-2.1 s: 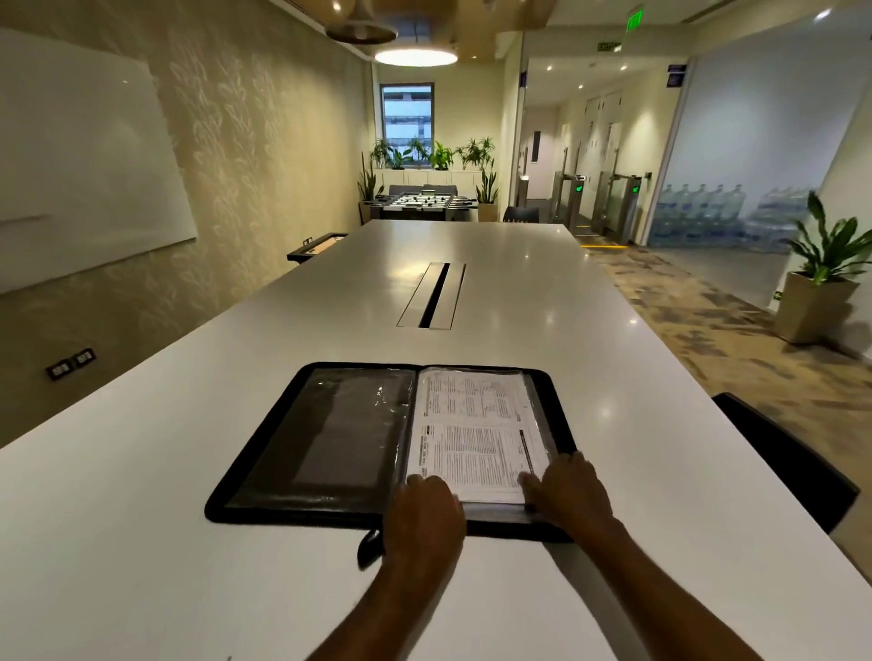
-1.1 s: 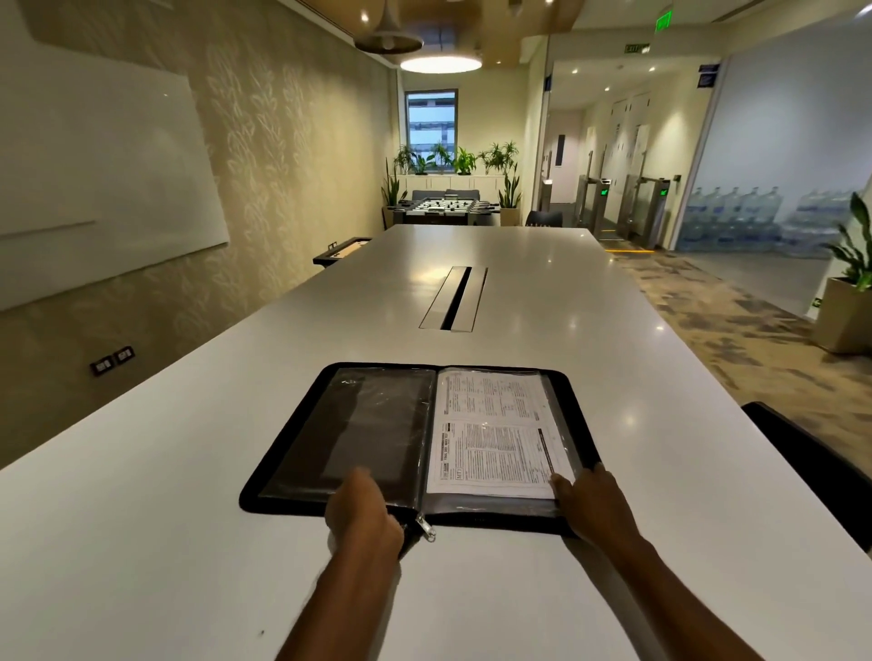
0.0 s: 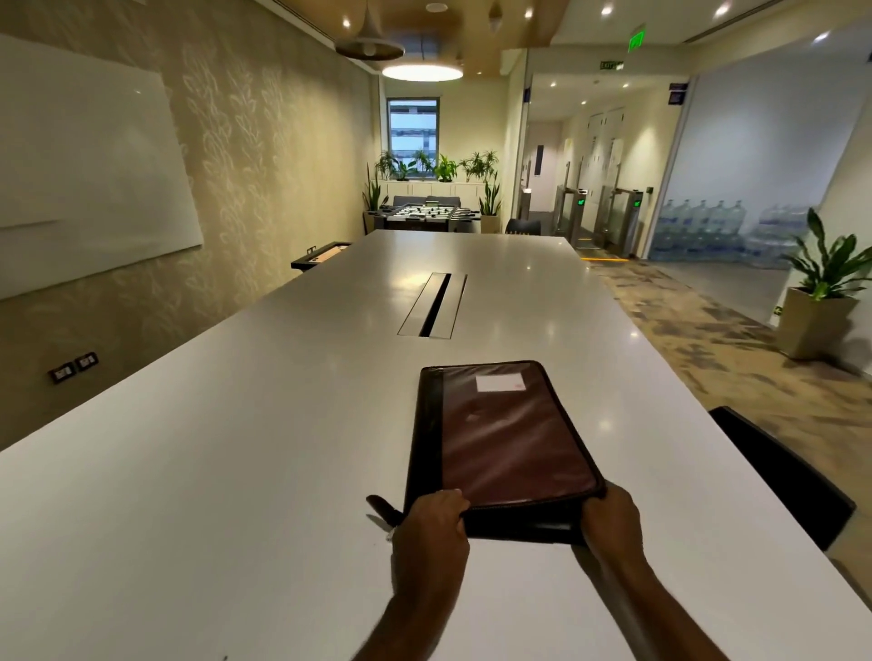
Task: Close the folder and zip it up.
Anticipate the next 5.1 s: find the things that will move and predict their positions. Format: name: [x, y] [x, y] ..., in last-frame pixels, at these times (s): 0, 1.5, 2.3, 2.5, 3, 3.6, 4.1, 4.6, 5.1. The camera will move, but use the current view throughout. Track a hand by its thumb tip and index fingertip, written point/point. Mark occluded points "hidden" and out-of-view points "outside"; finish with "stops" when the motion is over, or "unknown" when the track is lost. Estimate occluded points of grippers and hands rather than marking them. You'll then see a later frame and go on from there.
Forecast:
maroon and black zip folder: [499, 447] [482, 475] [482, 477] [483, 477] [481, 476] [482, 476] [485, 476] [489, 476] [487, 470]
left hand: [456, 528]/[469, 507] [357, 551]/[387, 531] [340, 547]/[376, 545] [339, 547]/[375, 547] [342, 542]/[377, 531] [339, 538]/[374, 531] [512, 550]/[510, 491] [570, 565]/[565, 512] [565, 551]/[568, 513]
right hand: [588, 502]/[582, 508] [522, 554]/[519, 560] [367, 549]/[381, 557] [379, 551]/[383, 554] [456, 562]/[454, 569] [583, 583]/[583, 598] [596, 579]/[600, 602] [599, 575]/[607, 602] [606, 528]/[612, 544]

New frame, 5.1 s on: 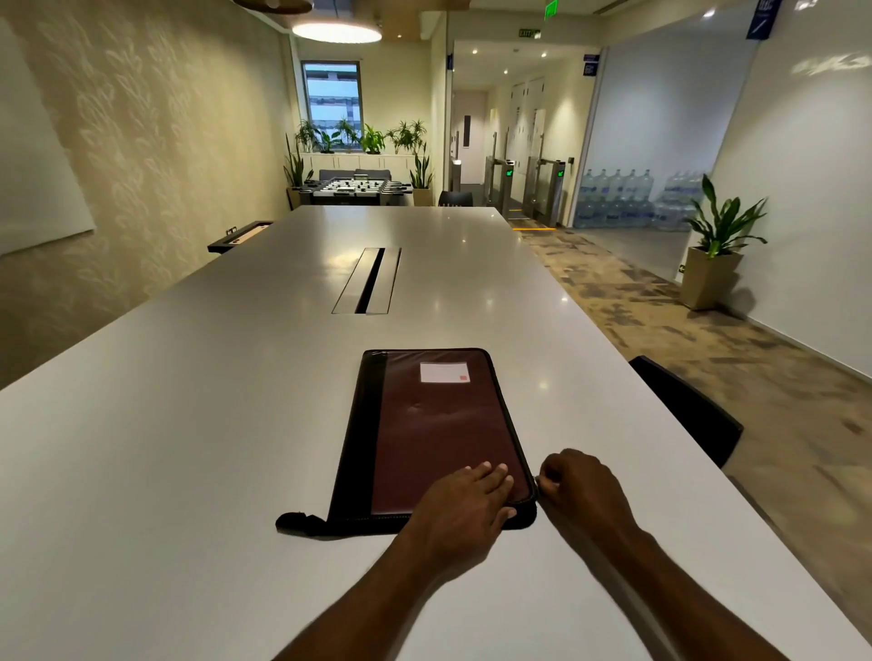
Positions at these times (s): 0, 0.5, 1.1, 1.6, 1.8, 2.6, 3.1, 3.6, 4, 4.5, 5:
left hand: [508, 501]/[510, 467] [517, 513]/[512, 481] [526, 432]/[515, 415] [515, 393]/[512, 388] [505, 366]/[504, 366] [488, 350]/[488, 346] [469, 361]/[442, 348] [430, 359]/[395, 353] [424, 360]/[394, 354] [427, 361]/[395, 344] [419, 362]/[399, 353]
right hand: [545, 475]/[551, 488] [519, 420]/[525, 425] [518, 445]/[538, 463] [514, 443]/[520, 462] [515, 444]/[524, 464] [511, 447]/[516, 462] [506, 380]/[514, 397] [496, 357]/[491, 363] [498, 359]/[491, 364] [490, 349]/[488, 352] [440, 347]/[440, 346]

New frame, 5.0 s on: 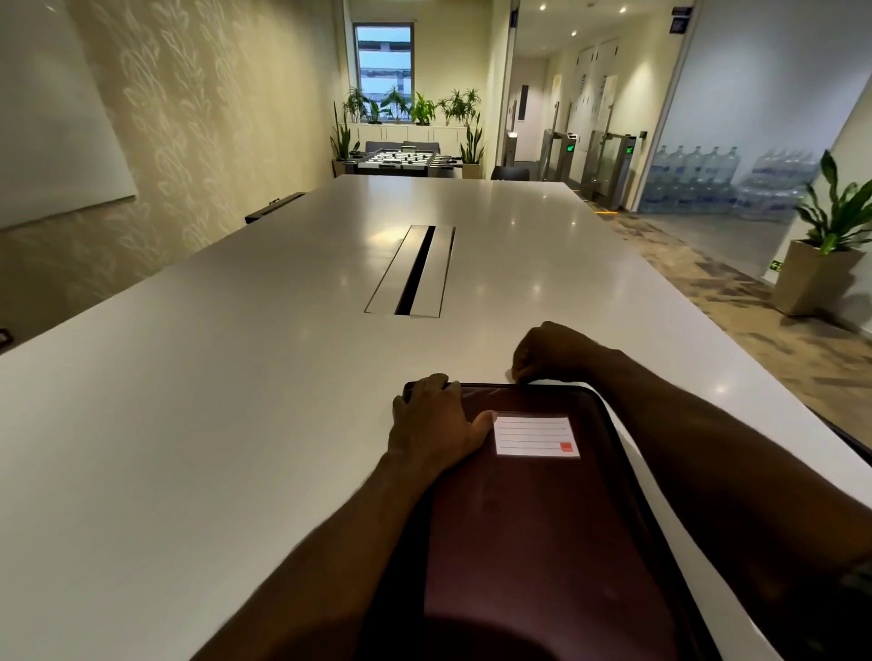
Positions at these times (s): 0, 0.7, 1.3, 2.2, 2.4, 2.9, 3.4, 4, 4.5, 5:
maroon and black zip folder: [525, 527] [530, 532] [516, 537] [518, 575] [518, 585] [525, 579] [523, 575] [524, 574] [517, 581] [512, 579]
left hand: [491, 409]/[458, 386] [510, 381]/[471, 379] [477, 382]/[465, 383] [483, 403]/[438, 398] [480, 419]/[433, 408] [507, 396]/[480, 408] [491, 405]/[499, 418] [485, 401]/[476, 412] [474, 406]/[455, 405] [442, 395]/[410, 407]
right hand: [521, 381]/[520, 379] [566, 456]/[604, 474] [589, 548]/[632, 531] [578, 577]/[605, 505] [576, 599]/[603, 519] [574, 608]/[609, 520] [582, 615]/[615, 518] stops

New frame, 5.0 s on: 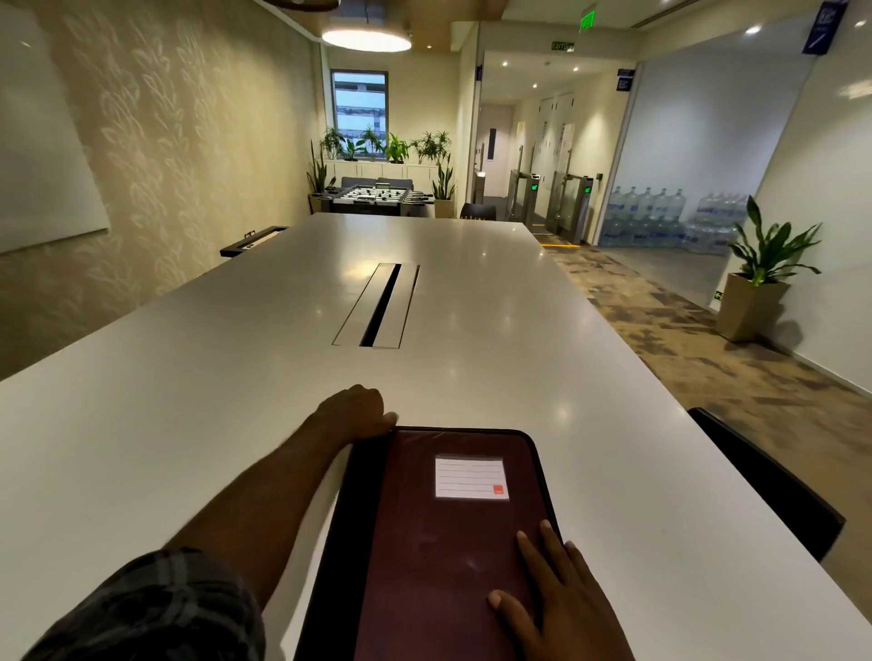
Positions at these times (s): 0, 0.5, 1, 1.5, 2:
maroon and black zip folder: [444, 562] [446, 562] [449, 580] [348, 530] [308, 491]
left hand: [394, 415]/[367, 426] [403, 418]/[389, 418] [358, 526]/[320, 548] [236, 508]/[230, 524] [207, 481]/[215, 486]
right hand: [488, 581]/[523, 510] [486, 580]/[537, 508] [536, 635]/[574, 654] [447, 535]/[440, 539] [393, 493]/[394, 504]

